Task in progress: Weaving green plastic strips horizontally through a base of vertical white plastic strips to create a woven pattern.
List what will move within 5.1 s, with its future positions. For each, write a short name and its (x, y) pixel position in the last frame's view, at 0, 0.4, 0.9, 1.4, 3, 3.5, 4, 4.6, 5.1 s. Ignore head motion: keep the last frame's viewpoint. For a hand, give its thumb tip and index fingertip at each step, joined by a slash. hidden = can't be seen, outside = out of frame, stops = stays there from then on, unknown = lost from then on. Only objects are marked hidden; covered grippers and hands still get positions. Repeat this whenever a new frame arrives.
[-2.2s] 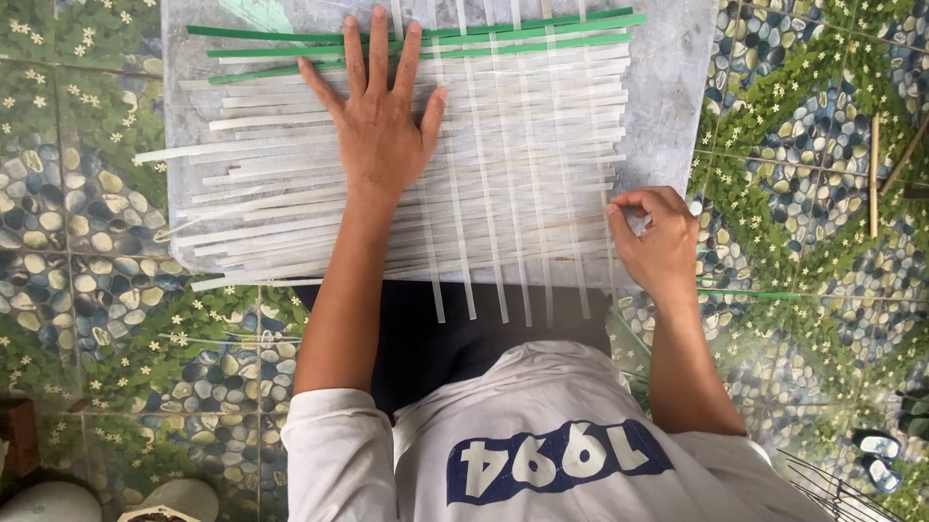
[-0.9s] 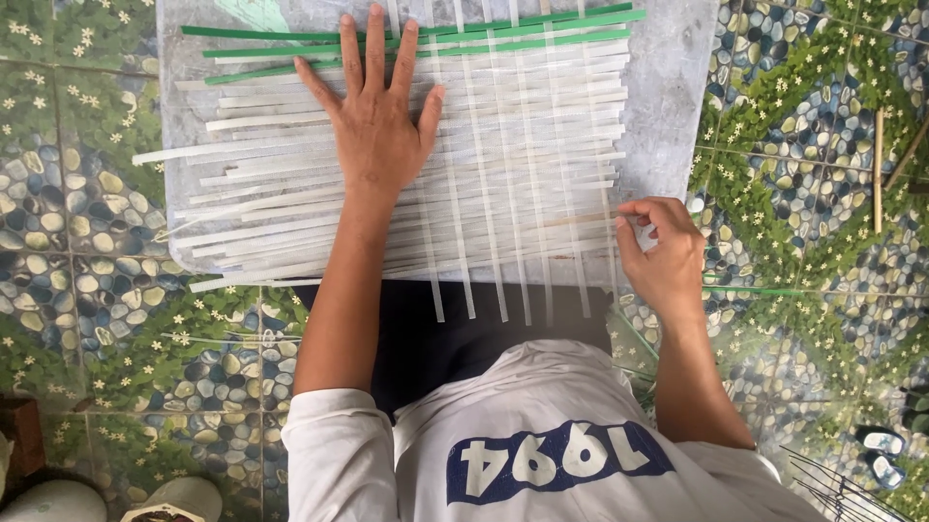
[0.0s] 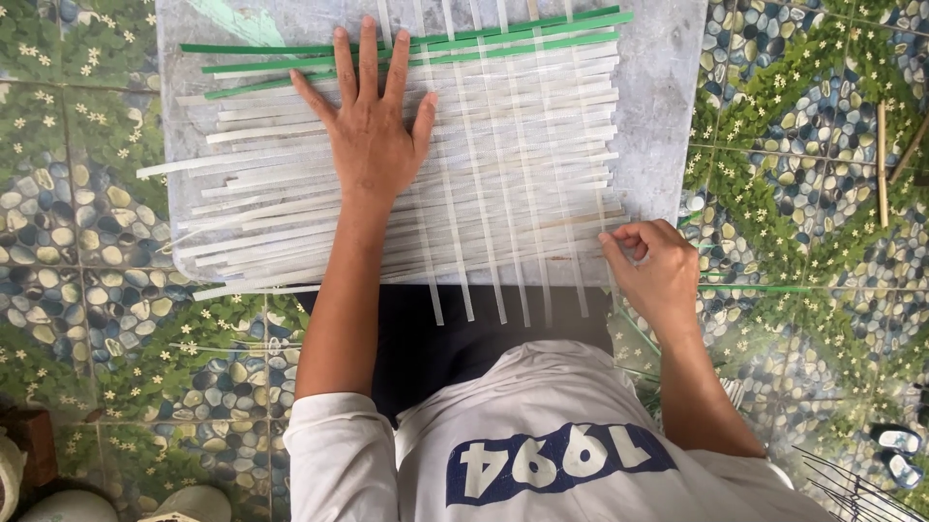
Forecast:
single white plastic strip: (610, 268) (610, 270) (609, 271) (618, 282) hidden hidden hidden (649, 272) (639, 280)
left hand: (436, 89)/(406, 32) (435, 88)/(405, 32) (435, 88)/(405, 31) (431, 89)/(399, 36) (425, 94)/(388, 38) (551, 195)/(594, 168) (557, 236)/(572, 219) stops

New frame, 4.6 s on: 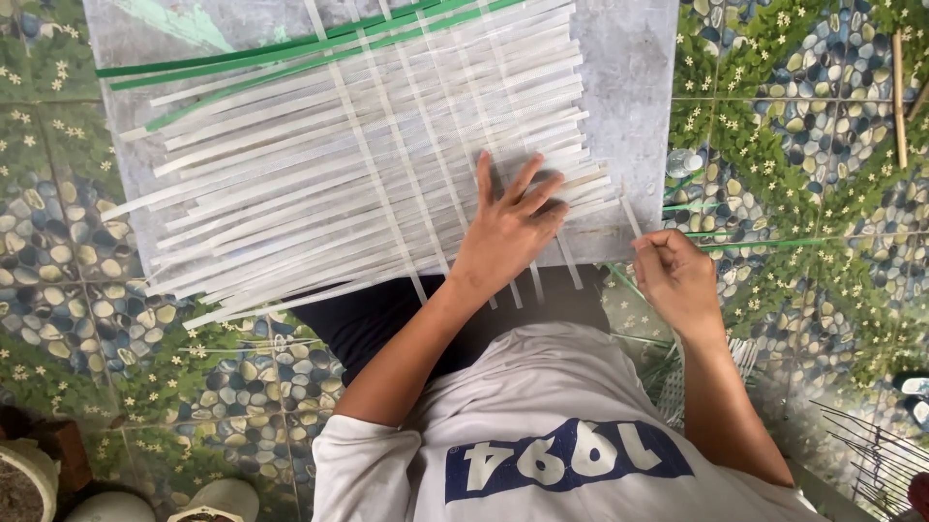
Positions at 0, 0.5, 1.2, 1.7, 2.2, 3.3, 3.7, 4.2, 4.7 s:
single white plastic strip: (646, 258) (636, 267) (628, 275) (617, 278) (609, 280) (616, 280) (614, 280) (621, 282) (623, 278)
left hand: (553, 219)/(560, 211) (548, 220)/(561, 211) (535, 218)/(545, 210) (510, 224)/(532, 216) (504, 222)/(527, 221) (527, 228)/(549, 217) (530, 224)/(551, 207) (530, 224)/(550, 201) (530, 222)/(546, 201)
right hand: (643, 246)/(632, 248) (631, 237)/(618, 236) (620, 235)/(613, 232) (609, 241)/(606, 239) (596, 242)/(593, 240) (604, 236)/(601, 249) (603, 233)/(594, 240) (613, 234)/(602, 241) (615, 230)/(605, 238)

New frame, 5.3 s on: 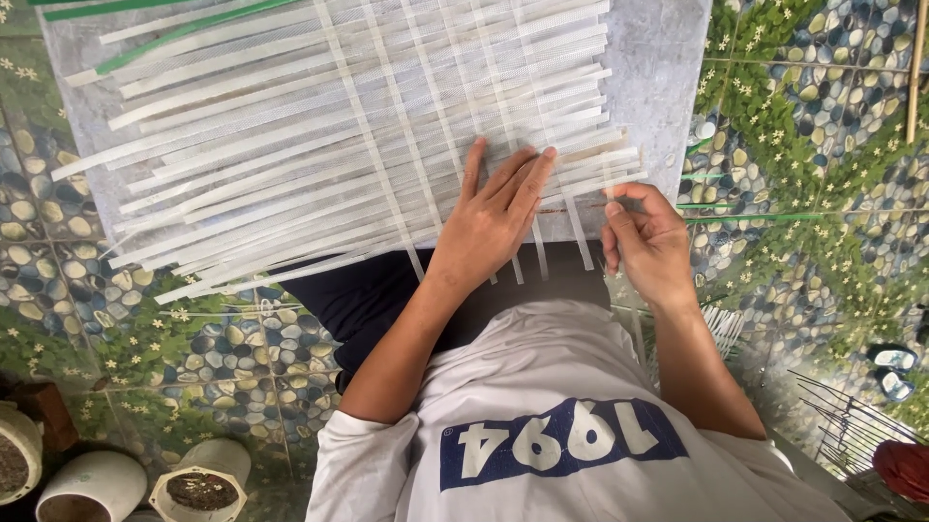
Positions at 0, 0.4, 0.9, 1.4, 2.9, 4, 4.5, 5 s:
single white plastic strip: (626, 258) (626, 259) (628, 256) (639, 256) (629, 258) (618, 248) (610, 242) (606, 238)
left hand: (534, 191)/(556, 146) (539, 195)/(560, 159) (543, 197)/(559, 161) (544, 198)/(559, 163) (546, 199)/(566, 154) (576, 189)/(577, 143) (575, 185)/(576, 136) (572, 181)/(572, 124)
right hand: (617, 207)/(609, 196) (617, 204)/(608, 195) (619, 195)/(607, 200) (633, 190)/(623, 196) (616, 190)/(607, 189) (596, 213)/(612, 210) (615, 171)/(615, 168) (603, 131)/(610, 110)

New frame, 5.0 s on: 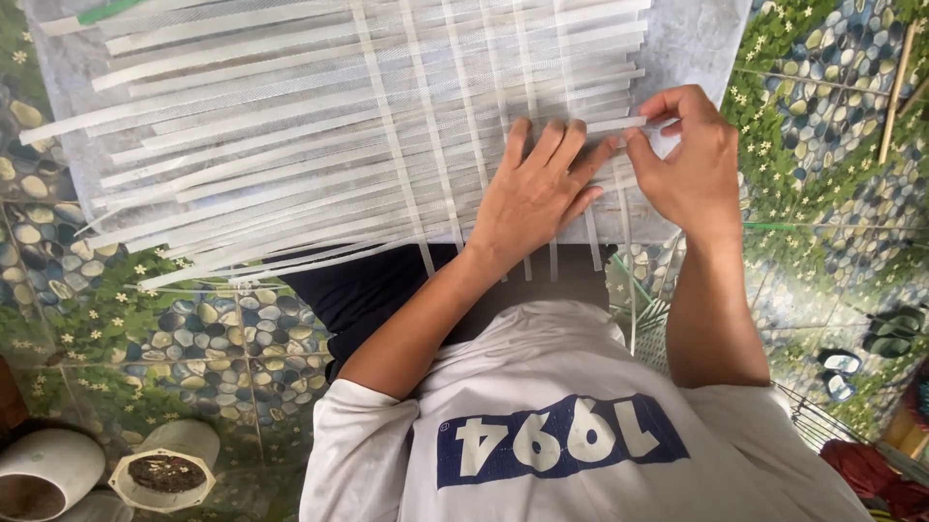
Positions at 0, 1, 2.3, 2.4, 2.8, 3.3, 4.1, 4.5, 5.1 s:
left hand: (597, 183)/(606, 125) (595, 184)/(599, 131) (581, 170)/(589, 143) (580, 165)/(585, 143) (562, 149)/(575, 143) (556, 164)/(558, 142) (557, 156)/(556, 144) stops
right hand: (634, 136)/(645, 115) (639, 135)/(670, 84) (632, 150)/(634, 135) (624, 177)/(626, 170) (637, 193)/(636, 191) (627, 149)/(634, 137) (635, 139)/(638, 118) (638, 141)/(658, 99) (625, 136)/(652, 92)

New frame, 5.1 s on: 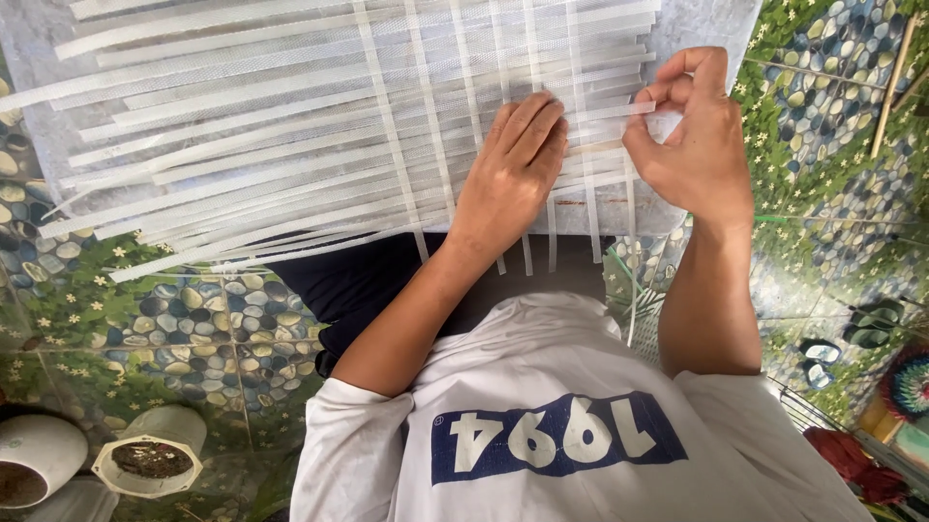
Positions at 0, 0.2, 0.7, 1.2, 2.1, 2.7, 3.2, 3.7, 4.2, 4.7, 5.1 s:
single white plastic strip: (633, 229) (641, 226) (648, 223) (646, 220) (648, 225) (634, 228) (654, 224) (654, 221) (621, 224) (635, 226) (603, 223)
right hand: (636, 120)/(668, 74) (636, 123)/(661, 62) (628, 131)/(667, 52) (628, 129)/(624, 105) (649, 222)/(658, 216) (633, 229)/(640, 216) (658, 225)/(661, 208) (651, 220)/(660, 204) (620, 224)/(630, 207) (637, 198)/(645, 198) (606, 220)/(614, 220)

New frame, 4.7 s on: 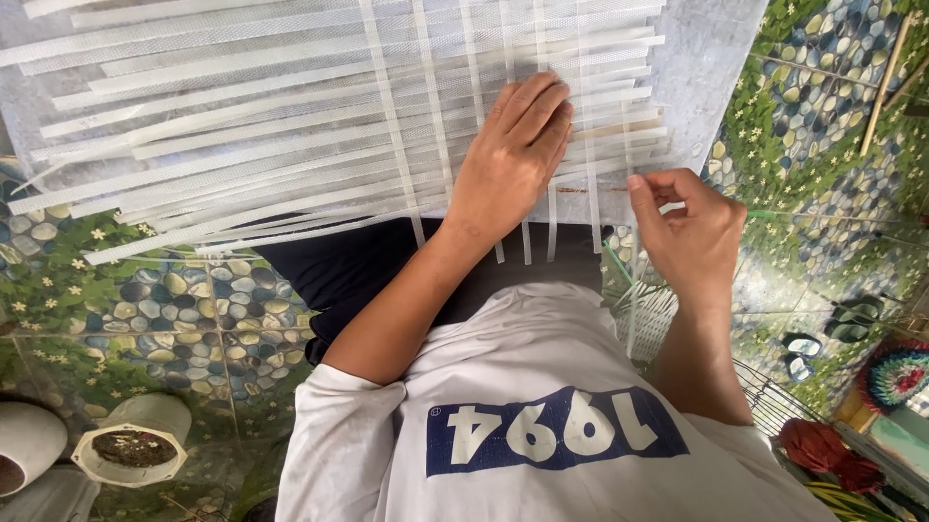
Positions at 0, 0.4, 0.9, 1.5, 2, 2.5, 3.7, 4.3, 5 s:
woven mat of white and green plastic strips: (382, 73) (382, 73) (382, 73) (368, 65) (340, 51) (327, 60) stops
single white plastic strip: (634, 210) (602, 209) (610, 206) (623, 187) (631, 175) (637, 175) (629, 168) stops
left hand: (566, 125)/(566, 108) (565, 120)/(565, 105) (558, 152)/(578, 101) (445, 88)/(396, 17) (486, 110)/(569, 32) (563, 96)/(575, 17) (567, 89)/(576, 14) stops
right hand: (636, 182)/(644, 181) (605, 205)/(613, 205) (613, 216)/(623, 198) (623, 162)/(633, 142) (643, 83)/(655, 70) (606, 48)/outside (615, 19)/outside (617, 23)/outside outside

